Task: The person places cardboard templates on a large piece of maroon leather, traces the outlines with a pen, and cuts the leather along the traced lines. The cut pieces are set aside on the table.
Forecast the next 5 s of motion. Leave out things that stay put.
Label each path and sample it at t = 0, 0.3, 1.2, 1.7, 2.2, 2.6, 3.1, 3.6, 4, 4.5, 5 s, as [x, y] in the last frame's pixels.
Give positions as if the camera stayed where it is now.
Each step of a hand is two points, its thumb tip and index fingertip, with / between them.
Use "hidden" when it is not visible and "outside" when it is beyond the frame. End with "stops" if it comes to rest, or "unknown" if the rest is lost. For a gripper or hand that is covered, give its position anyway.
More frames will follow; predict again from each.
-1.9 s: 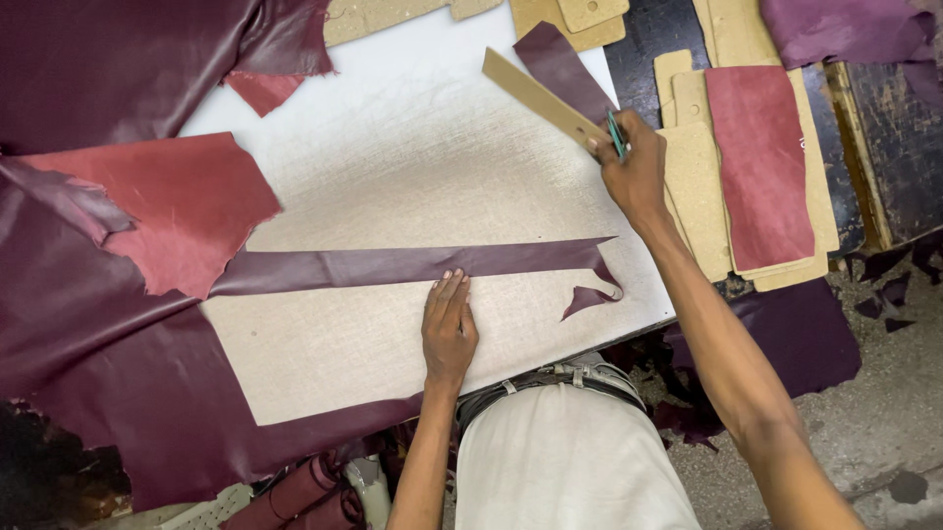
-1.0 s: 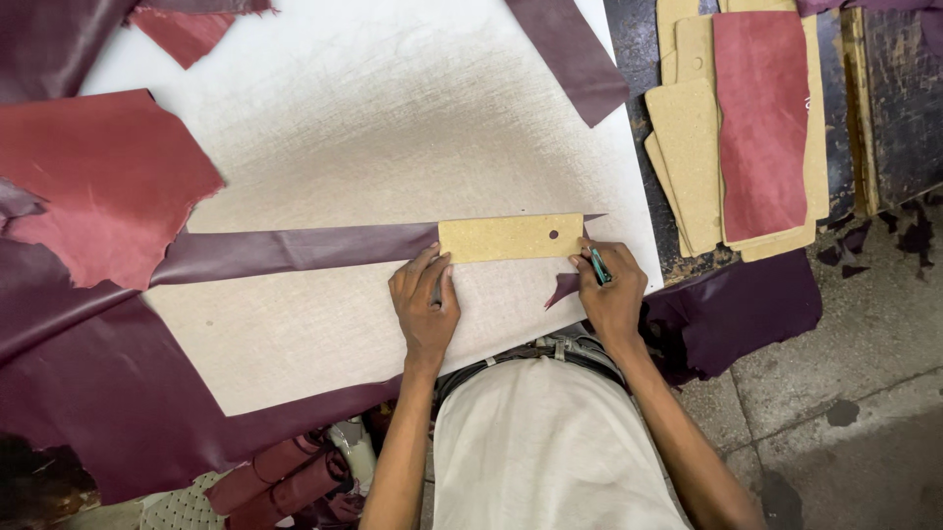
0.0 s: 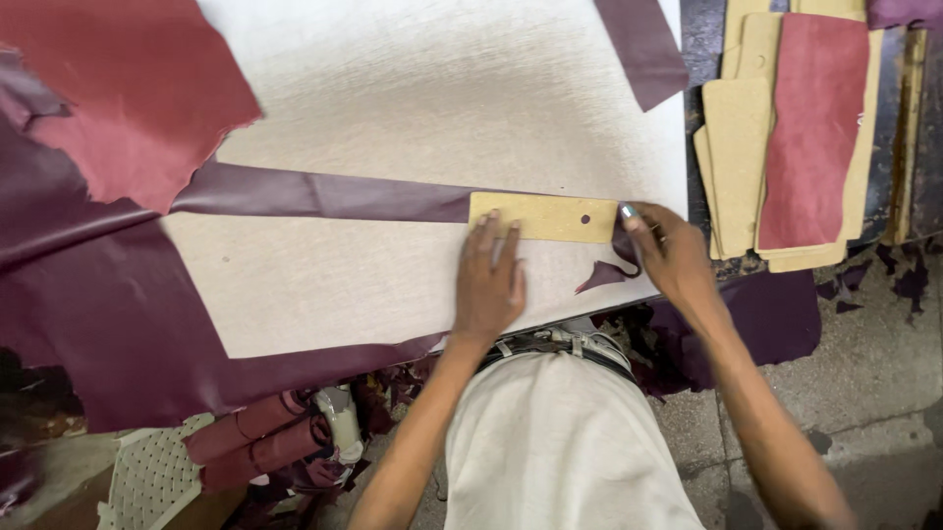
small rectangular cardboard template: [544, 218] [524, 218] [529, 216] [544, 222] [541, 223] [540, 224] [534, 282] [541, 285] [543, 282] [605, 49] [607, 30]
teal cutting knife: [629, 216] [551, 195] [508, 192] [678, 222] [620, 227] [602, 302] [632, 255] [561, 185] [681, 79] [753, 140] [642, 187]
rectangular maroon leather piece: hidden hidden hidden hidden hidden hidden [535, 212] [516, 200] [615, 27] outside outside
left hand: [523, 261]/[517, 221] [562, 270]/[547, 222] [575, 269]/[560, 224] [567, 274]/[564, 227] [570, 274]/[576, 220] [571, 274]/[579, 222] [534, 324]/[545, 273] [524, 319]/[513, 271] [523, 304]/[512, 294] [578, 100]/[571, 107] [468, 346]/[471, 345]
right hand: [632, 228]/[631, 211] [547, 217]/[505, 190] [535, 197]/[509, 182] [638, 228]/[621, 197] [618, 232]/[624, 216] [604, 308]/[607, 294] [644, 271]/[646, 262] [557, 199]/[566, 189] [640, 74]/[655, 70] [739, 113]/[715, 118] [624, 172]/[603, 187]

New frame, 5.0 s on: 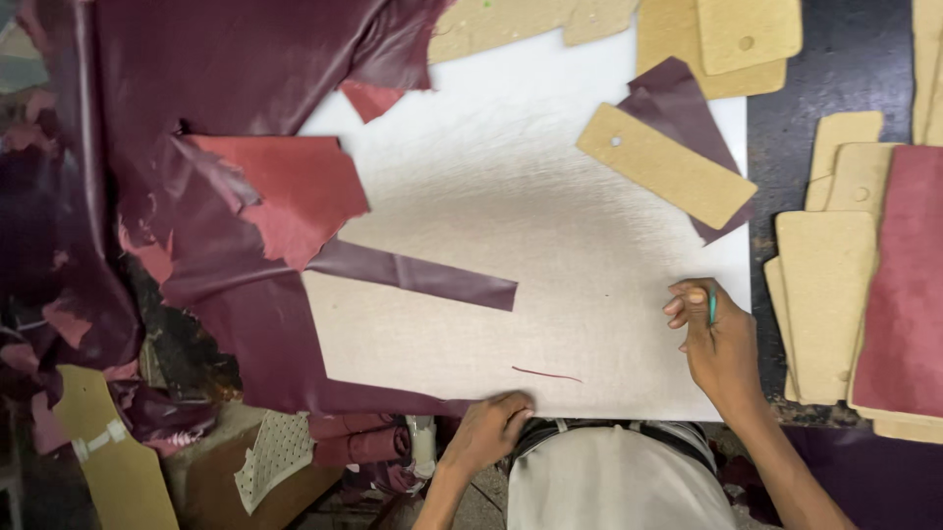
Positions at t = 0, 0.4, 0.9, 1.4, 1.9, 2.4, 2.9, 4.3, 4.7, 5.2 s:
small rectangular cardboard template: [666, 166] [666, 166] [666, 166] [666, 166] [666, 166] [664, 157] [539, 314] [520, 315] [541, 315] [534, 314]
teal cutting knife: [712, 306] [563, 265] [615, 287] [671, 305] [738, 231] [730, 185] [612, 340] [509, 303] [478, 255] [507, 266]
ragged maroon leather hide: [265, 280] [265, 280] [308, 291] [310, 299] [320, 270] [317, 278] stops
left hand: [522, 418]/[527, 417] [439, 409]/[428, 384] [437, 494]/[440, 488] [405, 260]/[402, 224] [374, 162]/[366, 124] [621, 357]/[608, 297] [545, 404]/[562, 397] [564, 365]/[542, 310] [587, 373]/[563, 312] [587, 373]/[570, 316]
right hand: [689, 290]/[671, 297] [534, 277]/[553, 265] [597, 304]/[615, 305] [628, 304]/[645, 296] [723, 227]/[727, 202] [708, 205]/[742, 157] [593, 344]/[594, 303] [531, 315]/[497, 286] [485, 319]/[459, 321] [520, 276]/[497, 263]

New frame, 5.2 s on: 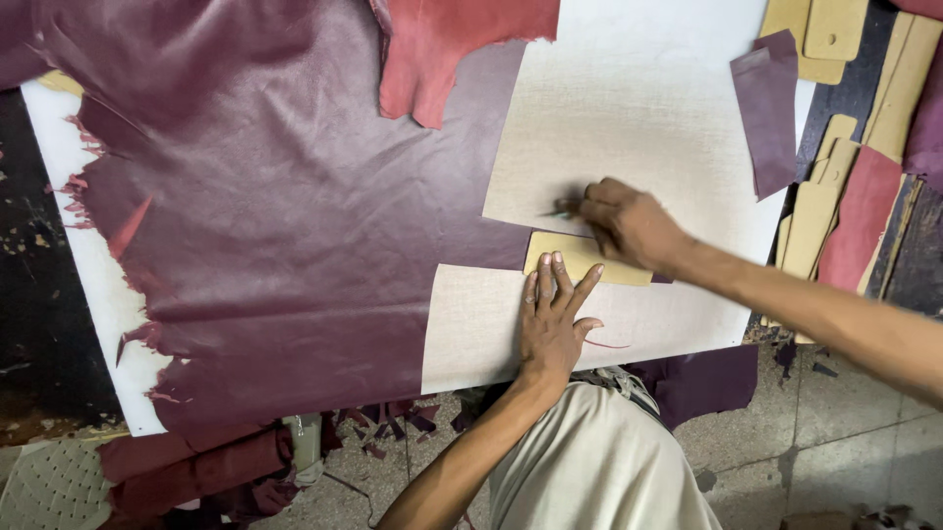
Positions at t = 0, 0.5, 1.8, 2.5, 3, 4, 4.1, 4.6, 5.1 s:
small rectangular cardboard template: [588, 261] [569, 261] [567, 260] [747, 135] [633, 243] [817, 75] stops
teal cutting knife: [572, 206] [624, 250] [642, 329] [686, 298] [750, 100] [796, 215] [791, 198] hidden hidden
ragged maroon leather hide: [287, 206] [287, 206] [287, 206] [287, 206] [287, 206] [287, 206] [287, 206] [287, 206] [307, 207]
rectangular maroon leather piece: [775, 109] [775, 109] [775, 109] [775, 109] [740, 121] [770, 126] stops
rectangular maroon leather piece: hidden hidden hidden [726, 128] [681, 140] [706, 145] [706, 145] hidden hidden
left hand: [603, 321]/[599, 265] [588, 317]/[576, 264] [574, 283]/[588, 234] [738, 111]/[729, 117] [586, 217]/[598, 219] [517, 322]/[500, 286] [521, 343]/[500, 307] [241, 411]/[202, 411] [277, 390]/[287, 383]
right hand: [587, 219]/[559, 202] [580, 260]/[566, 228] [663, 345]/[653, 341] [680, 301]/[677, 295] [715, 119]/[736, 115] [784, 207]/[791, 205] [776, 207]/[798, 197] [586, 175]/[598, 146] [458, 13]/outside

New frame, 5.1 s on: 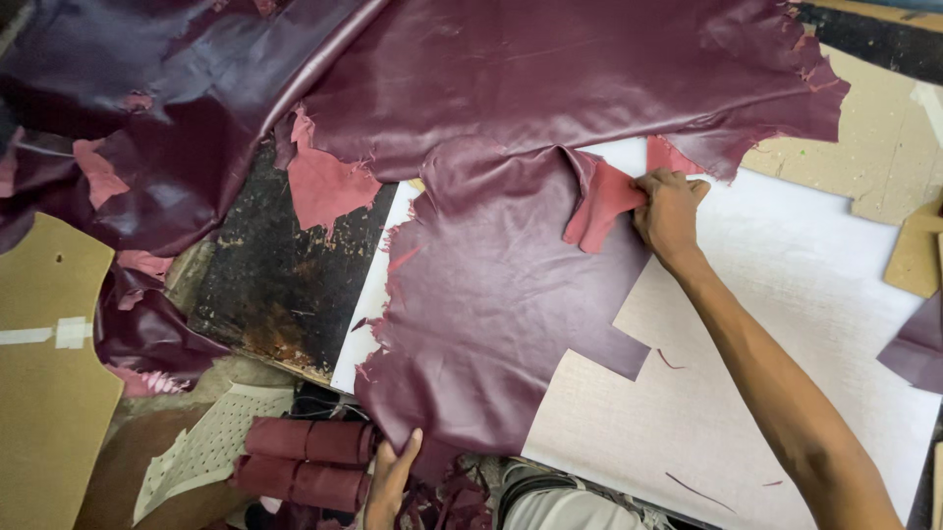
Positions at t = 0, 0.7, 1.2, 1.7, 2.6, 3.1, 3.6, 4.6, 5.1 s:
ragged maroon leather hide: [501, 294] [601, 318] [604, 330] [607, 337] [614, 340] [629, 349] stops
left hand: [414, 424]/[419, 426] [448, 283]/[435, 246] [388, 345]/[374, 340] [370, 319]/[370, 339] [374, 338]/[371, 350] [360, 342]/[352, 328] [369, 340]/[344, 322] [518, 328]/[522, 301] [518, 327]/[521, 299]
right hand: [640, 207]/[634, 186] [915, 464]/[894, 495] [873, 473]/[843, 505] [880, 477]/[844, 499] [856, 491]/[849, 482] [843, 488]/[836, 505] [844, 481]/[837, 489] [840, 475]/[833, 477] unknown

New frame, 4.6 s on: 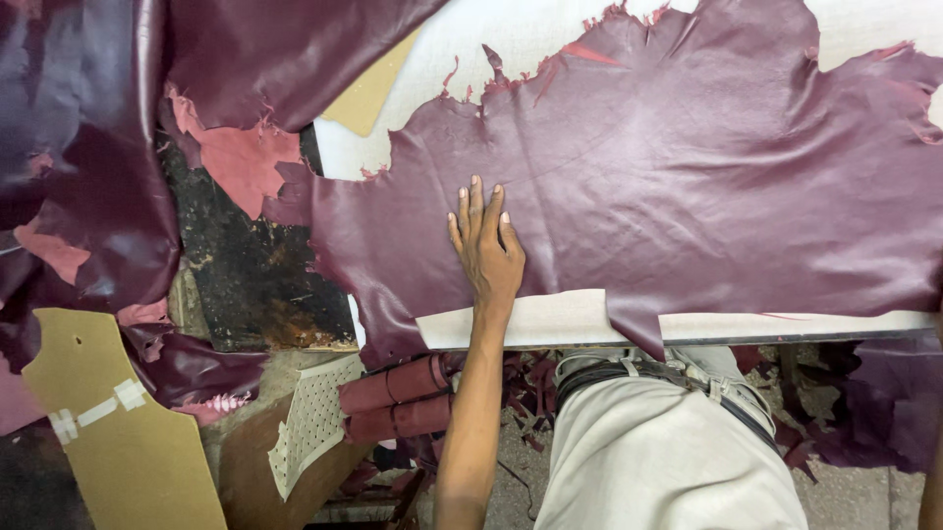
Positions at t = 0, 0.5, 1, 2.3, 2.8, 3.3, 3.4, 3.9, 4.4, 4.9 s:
ragged maroon leather hide: [634, 184] [634, 184] [634, 184] [554, 183] [707, 195] [696, 196] [682, 195] [671, 193] stops
left hand: [507, 217]/[499, 186] [507, 215]/[497, 184] [513, 229]/[491, 194] [382, 294]/[371, 299] [502, 278]/[486, 272] [505, 289]/[486, 275] [503, 292]/[486, 277] [495, 309]/[475, 289] [487, 311]/[476, 295] [607, 283]/[595, 248]

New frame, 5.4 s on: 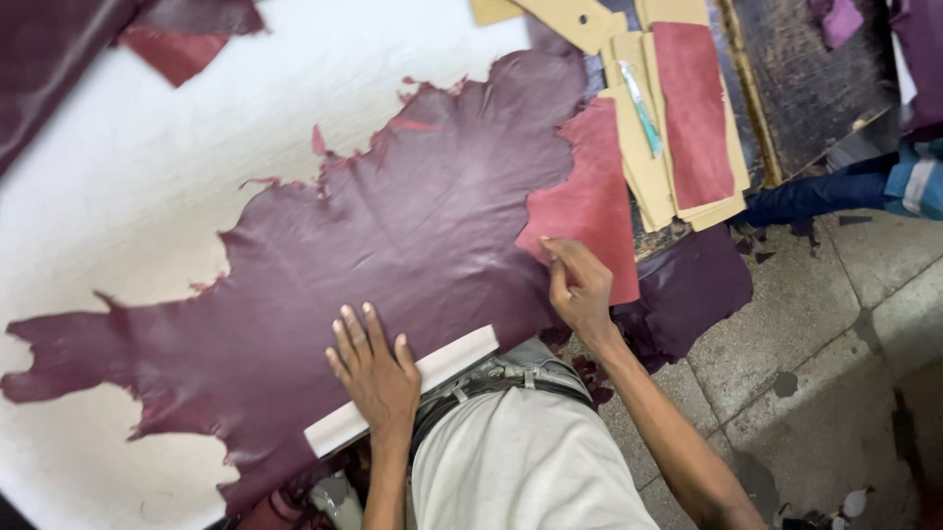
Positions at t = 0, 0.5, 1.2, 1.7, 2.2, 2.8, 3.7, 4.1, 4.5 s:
teal cutting knife: [641, 110] [640, 106] [698, 149] [694, 128] [725, 176] hidden hidden [527, 228] [477, 237]
large cardboard template with writing: hidden hidden hidden hidden [682, 192] [672, 207] [571, 143] [442, 262] [411, 288]
template stack topped with red leather: [687, 118] [687, 118] [671, 117] [656, 97] [640, 107] [640, 107] hidden hidden hidden
left hand: [401, 334]/[364, 304] [376, 342]/[340, 313] [354, 351]/[322, 330] [349, 352]/[316, 332] unknown
right hand: [561, 259]/[546, 242] [632, 138]/[646, 115] [632, 184]/[707, 148] [628, 172]/[694, 124] [690, 184]/[694, 173] [663, 231]/[678, 224] [629, 203]/[629, 210] [514, 227]/[517, 234] [469, 240]/[471, 241]

